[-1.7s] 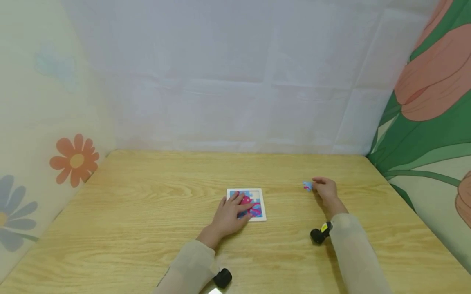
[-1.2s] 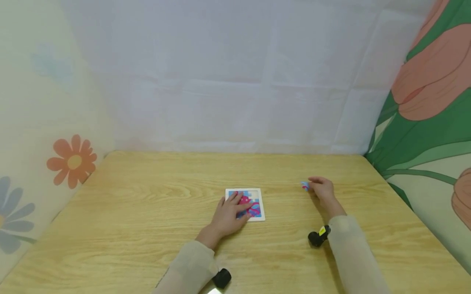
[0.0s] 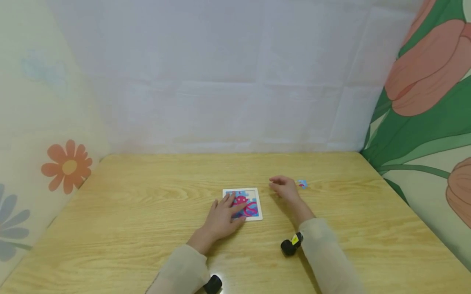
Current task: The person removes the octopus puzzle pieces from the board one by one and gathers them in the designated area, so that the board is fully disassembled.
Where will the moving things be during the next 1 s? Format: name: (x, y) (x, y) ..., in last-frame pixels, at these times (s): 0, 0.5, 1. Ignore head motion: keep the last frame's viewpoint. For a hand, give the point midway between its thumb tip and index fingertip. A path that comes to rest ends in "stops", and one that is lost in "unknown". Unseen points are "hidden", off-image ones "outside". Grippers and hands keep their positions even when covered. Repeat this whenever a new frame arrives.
right hand: (253, 180) (242, 184) (235, 189)

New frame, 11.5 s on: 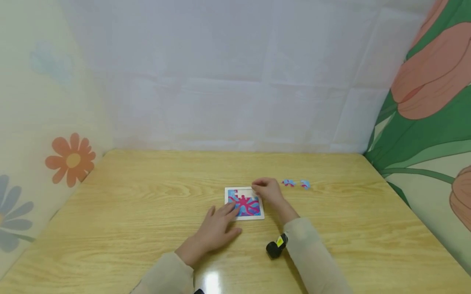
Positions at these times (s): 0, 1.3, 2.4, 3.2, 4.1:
right hand: (236, 183) (223, 190) (222, 189) (220, 187) (224, 184)

